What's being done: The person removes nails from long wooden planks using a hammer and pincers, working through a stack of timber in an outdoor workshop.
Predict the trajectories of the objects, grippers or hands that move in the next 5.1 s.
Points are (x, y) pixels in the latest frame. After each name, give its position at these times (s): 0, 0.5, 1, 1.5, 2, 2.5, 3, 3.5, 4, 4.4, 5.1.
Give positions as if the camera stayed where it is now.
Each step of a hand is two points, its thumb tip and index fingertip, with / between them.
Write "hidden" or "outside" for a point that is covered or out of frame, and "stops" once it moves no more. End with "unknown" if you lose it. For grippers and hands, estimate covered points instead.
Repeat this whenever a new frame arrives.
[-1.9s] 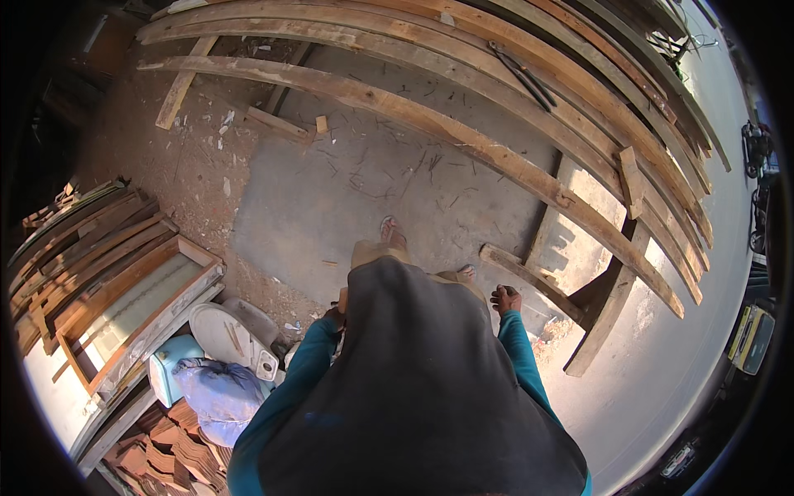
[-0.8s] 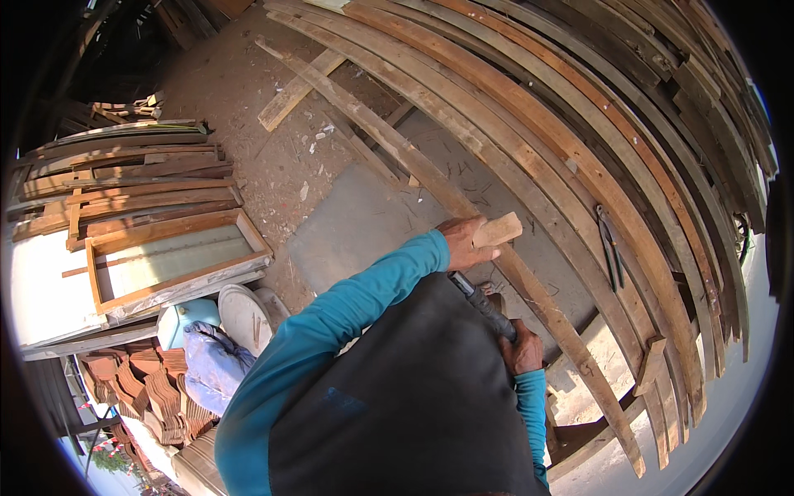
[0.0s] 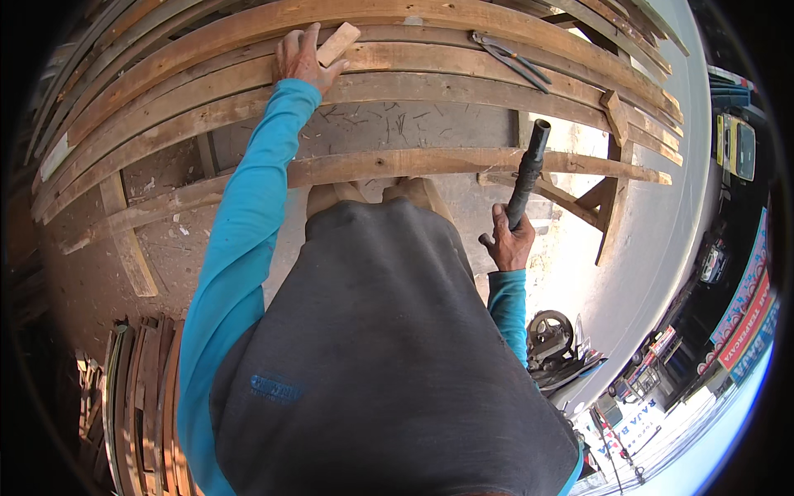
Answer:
claw hammer with pipe handle: (521, 188) (462, 180) (539, 190) (609, 236) (639, 196) (622, 186) (623, 203) (631, 183) (633, 187) (640, 187) (649, 184)
long wooden plank: (295, 172) (347, 167) (312, 176) (337, 177) (423, 167) (424, 166) (427, 166) (430, 163) (418, 165) (413, 162) (407, 162)
left hand: (341, 62)/(317, 30) (324, 180)/(336, 144) (290, 193)/(296, 161) (329, 195)/(327, 145) (416, 185)/(411, 143) (418, 180)/(405, 145) (426, 178)/(410, 145) (424, 177)/(408, 146) (415, 183)/(402, 152) (407, 183)/(399, 153) (399, 178)/(391, 149)
right hand: (497, 207)/(496, 211) (454, 214)/(460, 218) (512, 203)/(506, 205) (626, 219)/(615, 209) (662, 184)/(659, 178) (634, 167)/(621, 172) (673, 212)/(653, 208) (677, 166)/(660, 176) (672, 168)/(655, 178) (682, 177)/(666, 180) (680, 168)/(666, 158)

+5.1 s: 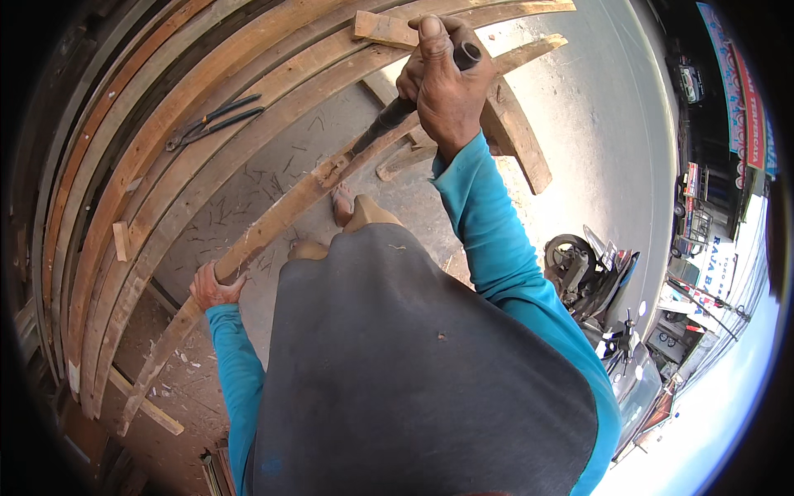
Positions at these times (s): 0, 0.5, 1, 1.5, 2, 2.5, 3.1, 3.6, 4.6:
claw hammer with pipe handle: (399, 109) (391, 118) (425, 95) (411, 89) (432, 98) (421, 150) (373, 235) (392, 230) (583, 132)
long wooden plank: (232, 262) (233, 263) (237, 251) (230, 263) (220, 266) (206, 285) (236, 251) (211, 282) (375, 150)
left hand: (242, 274)/(214, 261) (245, 275)/(217, 261) (242, 261)/(209, 253) (330, 184)/(313, 160) (352, 163)/(339, 138) (303, 179)/(277, 150) (316, 208)/(305, 175) (285, 231)/(278, 199) (444, 120)/(427, 85)
right hand: (432, 21)/(413, 31) (395, 40)/(396, 53) (441, 16)/(428, 34) (470, 5)/(458, 21) (513, 22)/(499, 41) (508, 109)/(472, 113) (395, 328)/(373, 239) (395, 260)/(407, 232) (582, 125)/(574, 125)

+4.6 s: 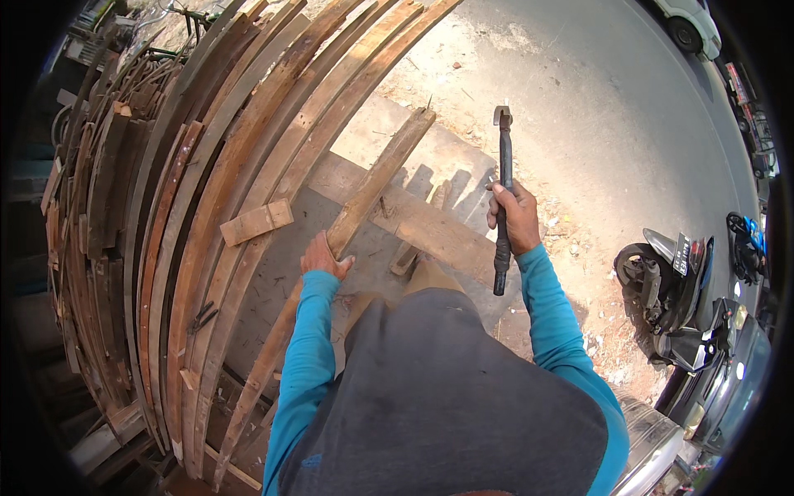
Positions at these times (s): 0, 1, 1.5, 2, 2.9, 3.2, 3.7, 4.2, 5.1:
claw hammer with pipe handle: (505, 192) (495, 130) (493, 128) (498, 139) (504, 166) (502, 151) (440, 88) (397, 69) (363, 101)
long wooden plank: (285, 322) (290, 333) (292, 336) (288, 341) (272, 345) (261, 364) (267, 345) (268, 341) (255, 358)
left hand: (351, 257)/(322, 231) (345, 270)/(326, 246) (346, 271)/(325, 249) (339, 273)/(324, 250) (332, 261)/(315, 233) (333, 260)/(323, 240) (329, 233)/(320, 236) (329, 228)/(313, 232) (341, 219)/(325, 228)
right hand: (496, 185)/(491, 188) (488, 121)/(487, 129) (485, 122)/(482, 127) (486, 124)/(481, 127) (507, 149)/(488, 142) (489, 152)/(491, 141) (439, 45)/(447, 51) (398, 16)/(405, 25) (366, 53)/(378, 59)

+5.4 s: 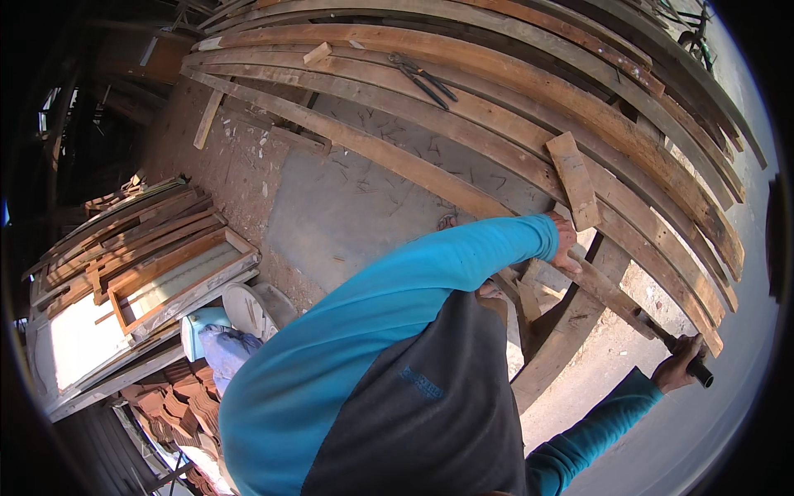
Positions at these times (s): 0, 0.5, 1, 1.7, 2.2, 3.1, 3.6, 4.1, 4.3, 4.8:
claw hammer with pipe handle: (672, 343) (591, 277) (382, 169) (360, 293) (310, 264) (384, 65) stops
metal pincers: (422, 79) (422, 79) (422, 79) (422, 79) (422, 79) (422, 79) (422, 79) (425, 60) (476, 70) (397, 152)
long wooden plank: (366, 146) (349, 140) (337, 131) (337, 131) (337, 131) (305, 120) (317, 127) (333, 131) (338, 144) (316, 131)
left hand: (575, 272)/(559, 244) (587, 260)/(583, 254) (455, 221)/(458, 238) (362, 226)/(368, 200) (333, 178)/(338, 161) (283, 116)/(285, 88) (302, 121)/(309, 95) (305, 132)/(320, 112) (304, 144)/(321, 122) (276, 127)/(288, 111)
right hand: (701, 337)/(688, 347) (638, 295)/(635, 313) (397, 272)/(433, 282) (340, 277)/(356, 290) (325, 257)/(339, 268) (437, 98)/(453, 84) (439, 104)/(461, 91) (445, 83)/(456, 66) (488, 92)/(511, 82) (390, 164)/(419, 167)

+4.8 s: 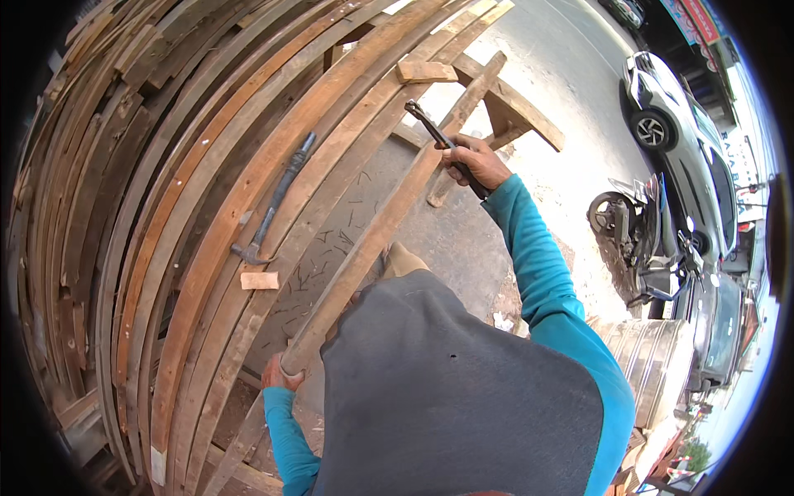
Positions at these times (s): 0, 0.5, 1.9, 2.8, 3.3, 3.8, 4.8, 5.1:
metal pincers: (444, 145) (501, 201) (509, 132) (522, 120) (523, 117) (512, 139) (502, 132) (509, 137)
long wooden plank: (316, 325) (366, 249) (384, 237) (377, 244) (379, 241) (380, 236) stops
left hand: (304, 372)/(286, 355) (389, 245)/(364, 209) (417, 208)/(403, 178) (419, 211)/(402, 182) (420, 211)/(404, 180) stops
right hand: (450, 156)/(442, 147) (502, 202)/(492, 197) (521, 135)/(504, 132) (535, 121)/(516, 123) (529, 118)/(517, 126) (517, 142)/(502, 144) (493, 133)/(494, 140) (511, 141)/(500, 139)

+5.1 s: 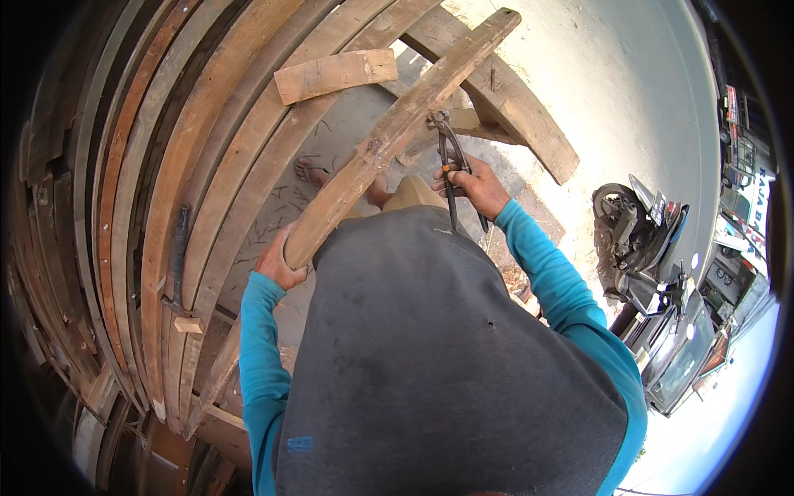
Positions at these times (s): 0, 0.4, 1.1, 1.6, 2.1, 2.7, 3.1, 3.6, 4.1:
metal pincers: (453, 166) (483, 149) (449, 175) (472, 161) (473, 161) (480, 153) (466, 163) (468, 156) (479, 143)
right hand: (454, 175)/(443, 159) (492, 150)/(471, 140) (445, 185)/(437, 177) (488, 175)/(470, 159) (492, 173)/(474, 160) (498, 167)/(481, 155) (480, 180)/(469, 167) (481, 178)/(471, 143) (492, 155)/(485, 149)

